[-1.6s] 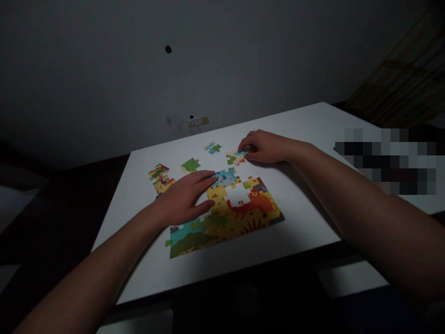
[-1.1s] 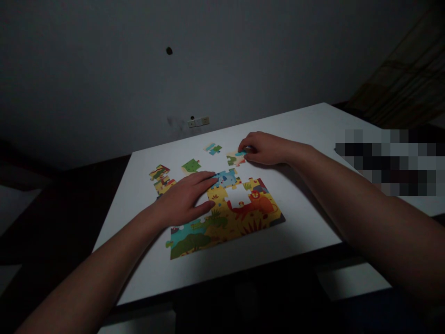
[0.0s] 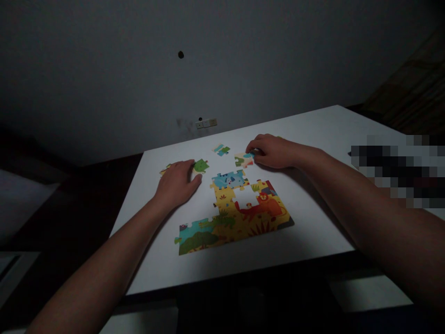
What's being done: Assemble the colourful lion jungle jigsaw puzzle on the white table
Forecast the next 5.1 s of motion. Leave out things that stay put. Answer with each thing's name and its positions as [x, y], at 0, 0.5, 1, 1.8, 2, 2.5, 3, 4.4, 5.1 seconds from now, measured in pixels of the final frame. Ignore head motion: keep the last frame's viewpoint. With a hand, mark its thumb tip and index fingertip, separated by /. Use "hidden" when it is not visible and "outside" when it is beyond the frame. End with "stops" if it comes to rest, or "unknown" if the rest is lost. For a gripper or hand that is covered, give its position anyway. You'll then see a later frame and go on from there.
plain green puzzle piece: [200, 166] [201, 168] [203, 168] [217, 187] [237, 161] [252, 171] [252, 169] [255, 168] [257, 177]
left hand: [200, 175]/[195, 162] [197, 176]/[197, 157] [199, 176]/[199, 155] [213, 176]/[214, 168] [213, 185]/[220, 173] [214, 196]/[221, 188] [214, 197]/[222, 187] [214, 201]/[222, 191] [214, 201]/[222, 191]
right hand: [254, 159]/[245, 155] [253, 159]/[245, 154] [253, 159]/[245, 154] [221, 184]/[217, 173] [236, 159]/[227, 147] [251, 170]/[250, 164] [249, 164]/[247, 163] [251, 161]/[244, 162] [251, 171]/[246, 170]

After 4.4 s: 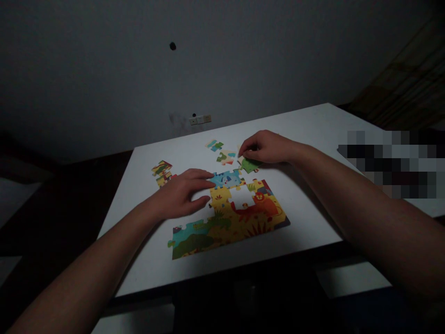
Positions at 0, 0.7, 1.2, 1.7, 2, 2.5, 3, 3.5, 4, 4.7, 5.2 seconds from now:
yellow puzzle piece with branch and leaves: [161, 168] [161, 168] [161, 168] [161, 168] [161, 168] [161, 168] [161, 168] [161, 168] [161, 168] [166, 168] [172, 165]
left hand: [208, 198]/[216, 188] [208, 198]/[217, 187] [208, 198]/[216, 188] [208, 196]/[216, 187] [208, 195]/[216, 187] [208, 195]/[217, 187] [208, 196]/[216, 187] [208, 195]/[216, 187] [208, 194]/[216, 187] [174, 172]/[176, 165] [163, 165]/[173, 157]
right hand: [245, 157]/[238, 158] [246, 167]/[240, 167] [247, 168]/[240, 167] [241, 152]/[242, 154] [243, 156]/[243, 158] [244, 156]/[244, 159] [243, 155]/[248, 159] [243, 157]/[246, 159] [245, 153]/[248, 157] stops

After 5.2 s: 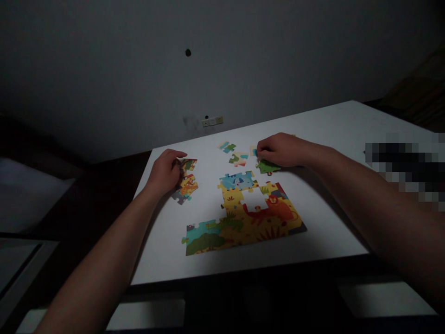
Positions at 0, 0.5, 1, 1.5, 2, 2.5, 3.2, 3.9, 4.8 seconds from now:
yellow puzzle piece with branch and leaves: [186, 165] [194, 161] stops
red lion face puzzle piece: hidden hidden hidden hidden hidden [275, 134] [267, 143] stops
left hand: [178, 165]/[187, 158] [186, 169]/[196, 162] [195, 174]/[198, 167] [211, 186]/[213, 174] [211, 186]/[215, 176] stops
right hand: [259, 156]/[264, 160] [257, 157]/[262, 162] [262, 153]/[265, 158] [277, 136]/[277, 137] [269, 149]/[269, 140] [273, 123]/[269, 121] [283, 110]/[278, 115] [286, 146]/[284, 138] [287, 144]/[282, 146]

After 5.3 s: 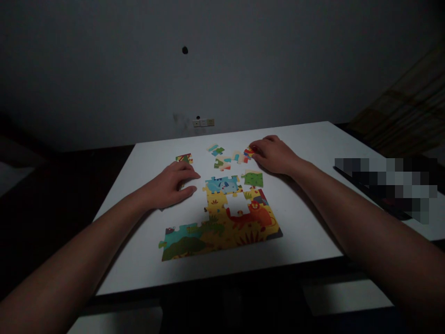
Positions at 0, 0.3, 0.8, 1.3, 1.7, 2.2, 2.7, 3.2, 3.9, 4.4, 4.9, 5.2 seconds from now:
red lion face puzzle piece: [254, 151] [254, 150] [236, 207] stops
yellow puzzle piece with small animal: hidden hidden hidden hidden hidden hidden hidden hidden [272, 158] [258, 165] stops

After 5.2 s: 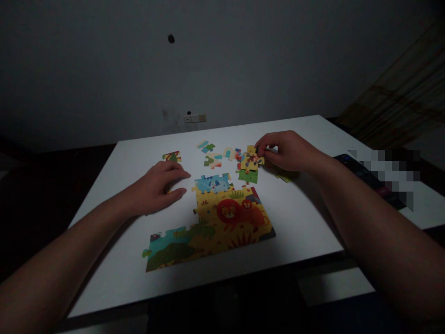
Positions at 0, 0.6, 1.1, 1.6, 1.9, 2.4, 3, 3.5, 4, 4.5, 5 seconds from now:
yellow puzzle piece with small animal: [251, 159] [250, 165] [248, 162] [222, 185] [205, 196] [189, 202] [190, 215] [193, 221] [192, 219] [192, 218] [193, 208]
left hand: [187, 192]/[191, 179] [187, 192]/[191, 179] [187, 192]/[192, 179] [196, 187]/[202, 172] [199, 194]/[202, 187] [190, 201]/[193, 191] [190, 218]/[194, 207] [191, 223]/[201, 207] [193, 230]/[201, 208] [193, 231]/[197, 208] [195, 211]/[200, 204]
right hand: [262, 156]/[257, 157] [254, 172]/[244, 166] [250, 169]/[243, 154] [225, 183]/[232, 175] [221, 184]/[218, 177] [235, 171]/[231, 163] [236, 171]/[233, 168] [236, 171]/[234, 169] [236, 175]/[234, 171] [236, 213]/[228, 195] [238, 186]/[232, 176]

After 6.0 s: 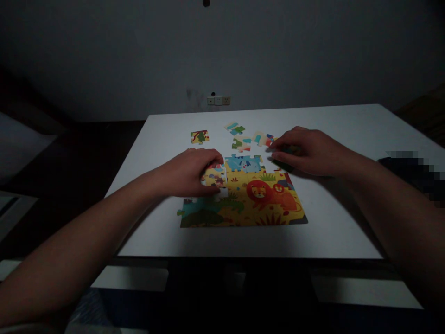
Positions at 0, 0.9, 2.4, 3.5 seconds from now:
yellow puzzle piece with small animal: [213, 177] [216, 169] stops
left hand: [218, 188]/[220, 169] [218, 168]/[223, 158] [219, 174]/[224, 161] [222, 172]/[223, 172]

